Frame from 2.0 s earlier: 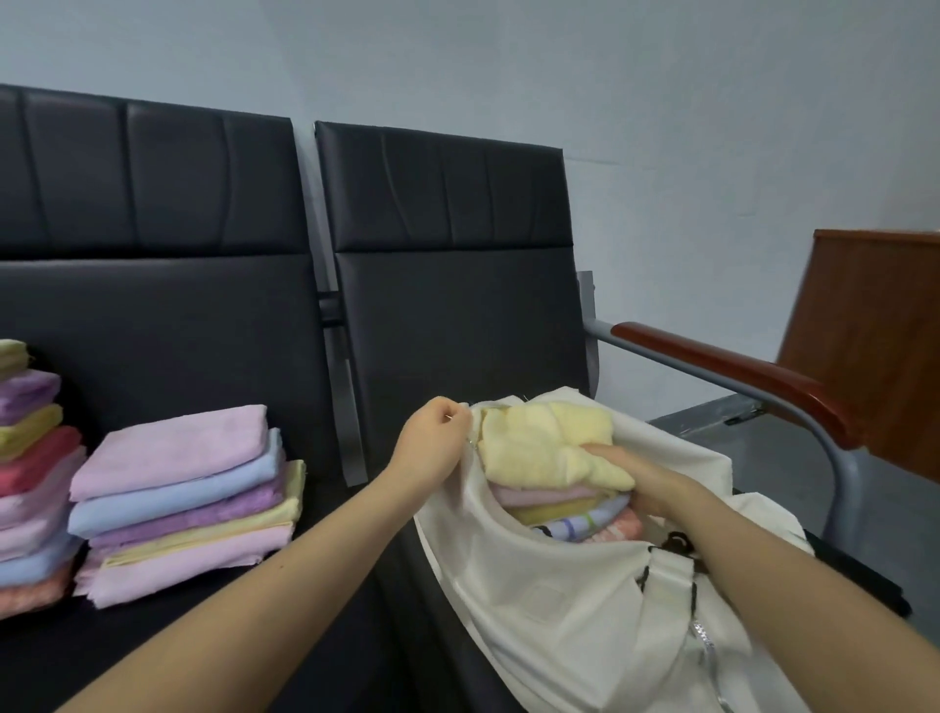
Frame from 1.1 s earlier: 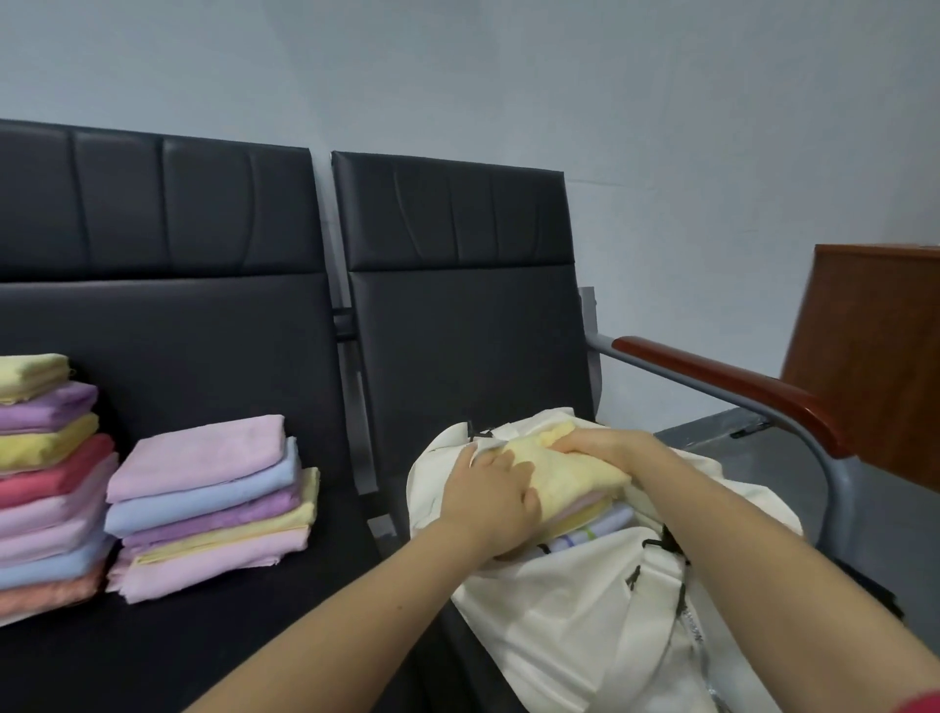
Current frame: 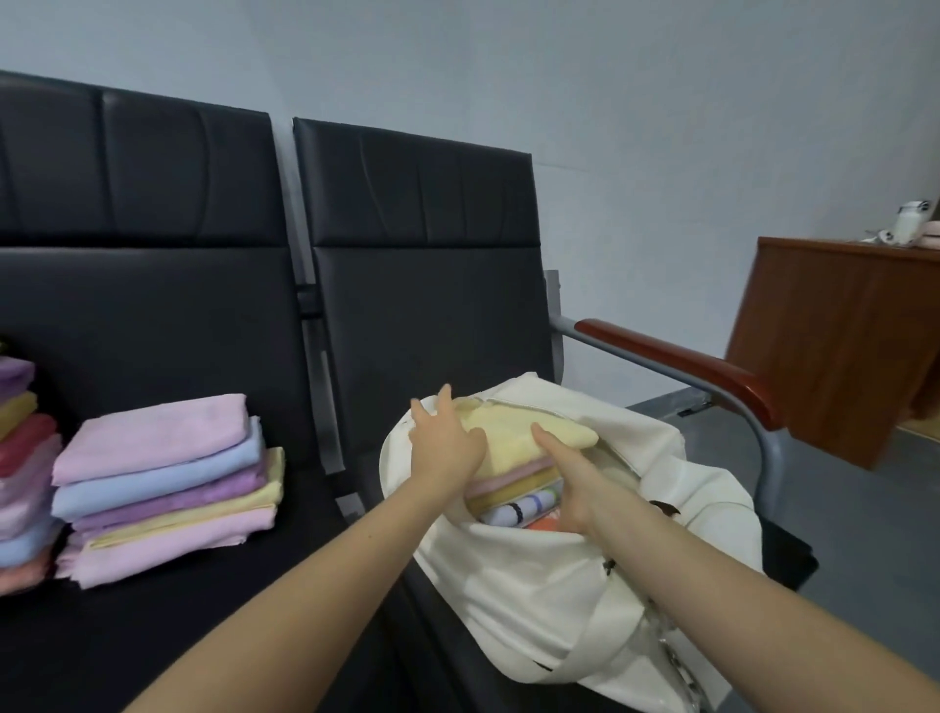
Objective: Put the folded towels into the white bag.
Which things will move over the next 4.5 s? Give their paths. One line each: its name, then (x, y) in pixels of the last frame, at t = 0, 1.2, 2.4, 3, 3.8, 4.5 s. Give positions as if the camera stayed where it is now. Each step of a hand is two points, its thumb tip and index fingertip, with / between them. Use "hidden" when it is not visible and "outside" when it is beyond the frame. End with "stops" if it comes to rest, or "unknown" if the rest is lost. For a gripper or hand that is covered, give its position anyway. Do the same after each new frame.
white duffel bag: (573, 544) (576, 537) (449, 454) stops
towel stack with pale yellow top: (517, 463) (493, 433) (498, 418) stops
towel stack with pink top: (169, 485) (169, 485) (171, 479) (157, 539) outside outside
striped yellow and purple towel pair: (13, 373) (13, 373) (13, 373) (13, 373) outside outside
left hand: (467, 433)/(451, 386) (471, 432)/(466, 415) (116, 428)/(81, 446) (101, 516)/(72, 496) outside outside
right hand: (524, 422)/(526, 466) (498, 523)/(510, 552) (187, 400)/(238, 436) (195, 512)/(257, 517) outside outside

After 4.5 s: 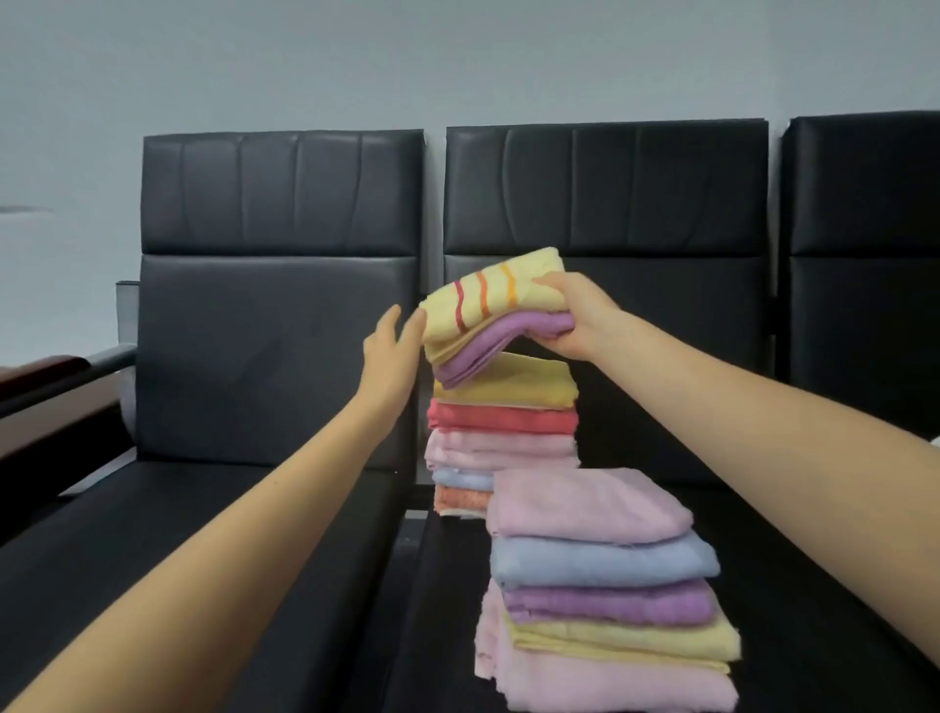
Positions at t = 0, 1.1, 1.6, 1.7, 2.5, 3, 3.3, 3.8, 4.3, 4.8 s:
towel stack with pink top: (605, 585) (605, 585) (605, 585) (605, 585) (608, 692) outside outside outside outside outside
striped yellow and purple towel pair: (496, 313) (571, 469) (586, 515) (588, 511) (585, 539) (617, 574) (799, 576) (833, 592) (828, 586) (848, 574)
left hand: (419, 310)/(402, 302) (555, 430)/(503, 452) (551, 501)/(522, 507) (548, 488)/(517, 501) (561, 547)/(535, 571) (610, 596)/(579, 586) (787, 585)/(759, 583) (874, 622)/(762, 643) (823, 569)/(815, 593) (835, 555)/(805, 581)
right hand: (530, 289)/(521, 292) (618, 452)/(620, 474) (654, 529)/(643, 514) (664, 520)/(649, 514) (659, 568)/(644, 570) (710, 629)/(684, 618) outside/(914, 614) outside/(920, 666) outside/(926, 655) outside

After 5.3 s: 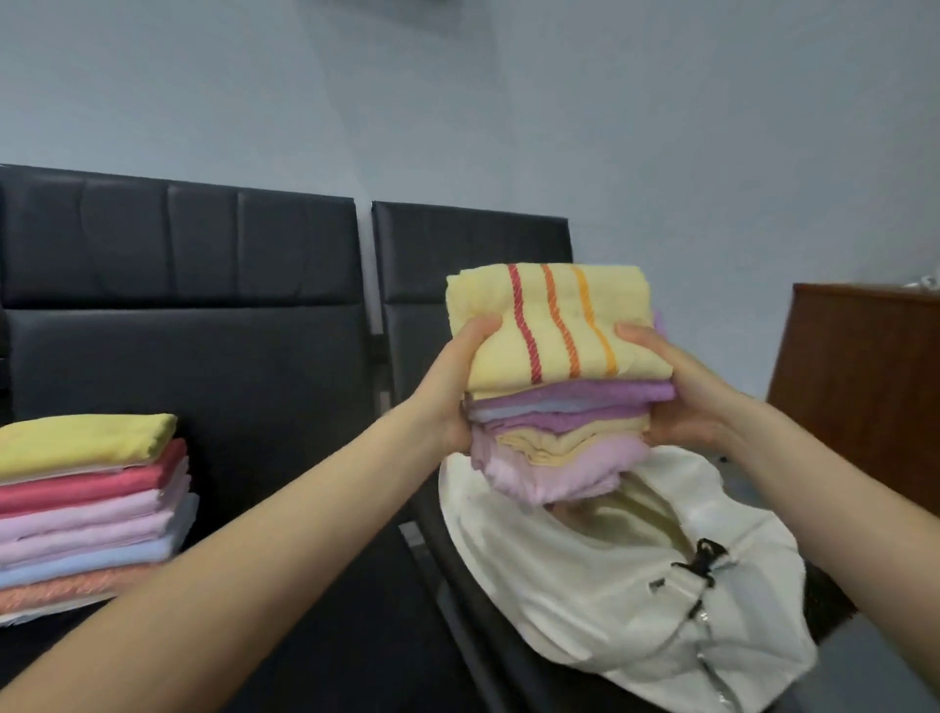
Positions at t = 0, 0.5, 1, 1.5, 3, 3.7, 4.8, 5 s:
white duffel bag: (639, 573) (639, 573) (639, 573) (627, 565) (613, 576) (619, 590) stops
towel stack with pink top: (558, 448) (628, 538) (627, 553) (627, 529) (631, 547) stops
striped yellow and purple towel pair: (555, 332) (583, 470) (603, 489) (583, 474) (612, 469) (629, 457) stops
towel stack with bright yellow top: (91, 512) (91, 512) (91, 512) (91, 512) (91, 512) (91, 512) (73, 514) (71, 537)
left hand: (506, 323)/(517, 350) (553, 457)/(561, 479) (606, 442)/(576, 385) (652, 495)/(630, 456) (592, 461)/(580, 435) (374, 448)/(391, 483) (43, 469)/(45, 518) (33, 488)/(31, 558)
right hand: (606, 330)/(582, 357) (632, 443)/(623, 458) (632, 461)/(619, 494) (672, 482)/(684, 485) (646, 552)/(642, 559) (464, 485)/(446, 509) (93, 465)/(158, 506) (101, 498)/(149, 542)

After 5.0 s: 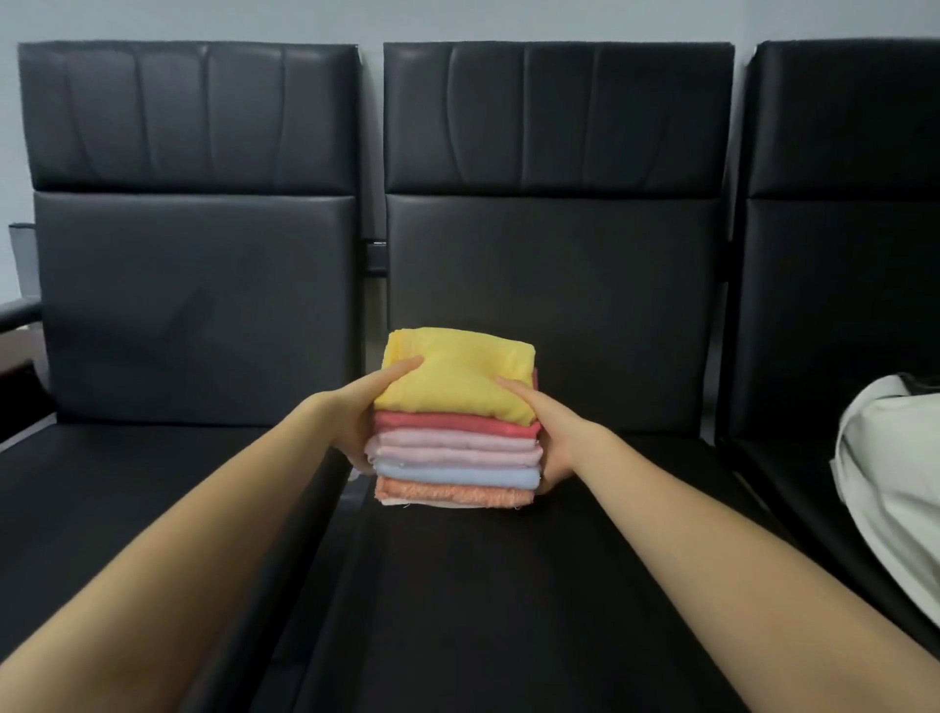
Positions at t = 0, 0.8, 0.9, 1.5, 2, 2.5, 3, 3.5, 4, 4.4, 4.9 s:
towel stack with bright yellow top: (457, 418) (588, 510) (637, 514) outside outside (608, 389) (489, 525) (483, 523) (488, 530) (628, 466) outside
left hand: (431, 365)/(413, 424) (558, 528)/(581, 576) (622, 532)/(648, 577) outside outside (696, 372)/(649, 442) (465, 541)/(451, 571) (378, 582)/(441, 587) (330, 605)/(421, 585) (579, 496)/(624, 521) unknown
right hand: (484, 387)/(495, 435) (693, 533)/(653, 552) (772, 548)/(723, 561) unknown

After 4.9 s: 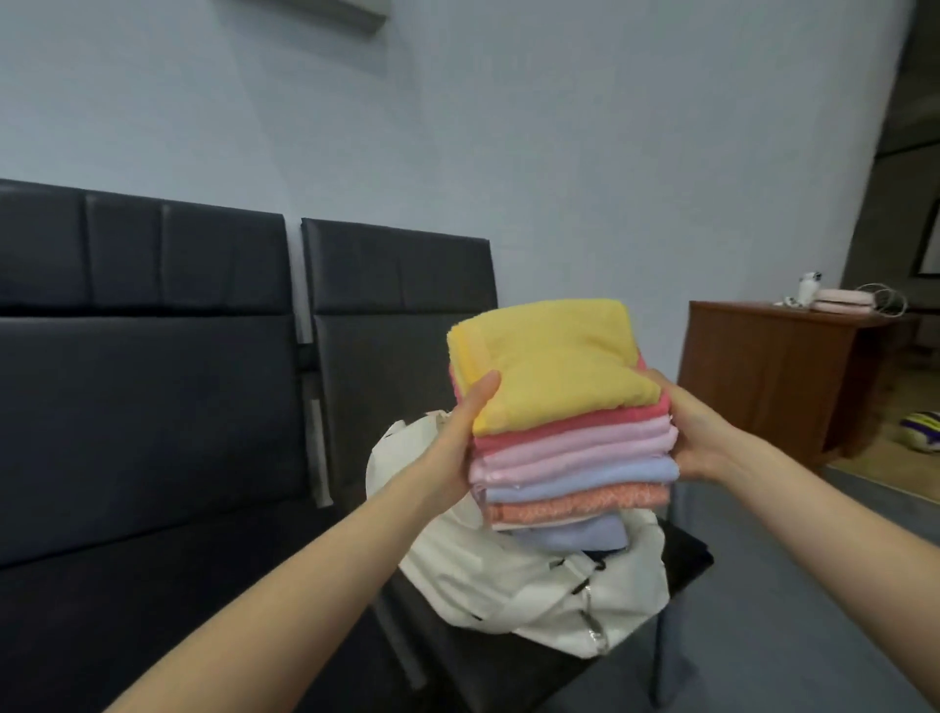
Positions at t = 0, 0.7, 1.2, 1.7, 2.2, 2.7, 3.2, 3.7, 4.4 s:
white duffel bag: (514, 566) (514, 566) (505, 539) (493, 542) (485, 539) stops
towel stack with bright yellow top: (562, 415) (553, 504) (546, 506) (544, 508) (547, 505) (551, 503) (552, 500) (565, 499) (574, 495)
left hand: (506, 379)/(522, 391) (547, 481)/(471, 434) (541, 509)/(541, 463) (548, 505)/(542, 454) (509, 492)/(521, 468) (520, 487)/(528, 457) (523, 474)/(521, 435) (536, 524)/(537, 445) (558, 480)/(561, 451)
right hand: (607, 375)/(591, 403) (586, 478)/(569, 501) (602, 494)/(603, 535) (539, 612)/(538, 602) (542, 612)/(534, 593) (528, 600)/(521, 587) (491, 572)/(506, 558) (548, 577)/(558, 593) (488, 595)/(501, 609)

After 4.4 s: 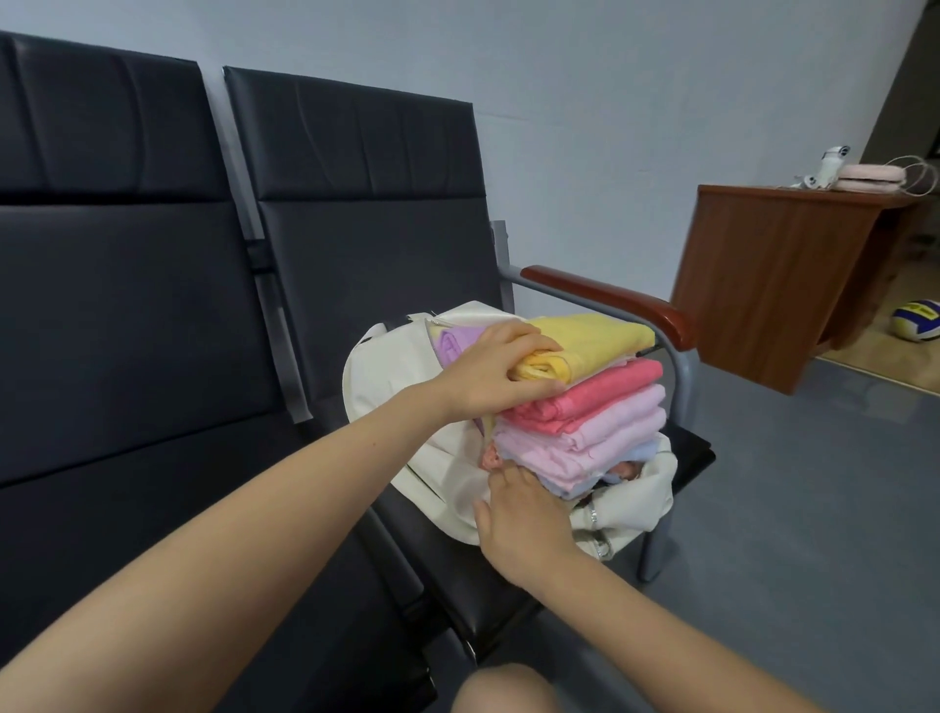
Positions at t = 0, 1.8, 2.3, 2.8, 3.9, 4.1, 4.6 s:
white duffel bag: (470, 448) (477, 452) (487, 454) (489, 462) (494, 456) (494, 460) (514, 473)
towel stack with bright yellow top: (577, 401) (568, 399) (565, 393) (565, 402) (559, 398) stops
left hand: (559, 385)/(563, 351) (564, 437)/(587, 346) (551, 430)/(570, 347) (566, 430)/(574, 357) (558, 426)/(570, 356) (562, 421)/(566, 361) (647, 436)/(660, 395)
right hand: (479, 510)/(494, 521) (482, 522)/(507, 506) (529, 533)/(547, 516) (578, 503)/(572, 518) (552, 487)/(539, 493) (561, 490)/(567, 517) (641, 443)/(639, 442)

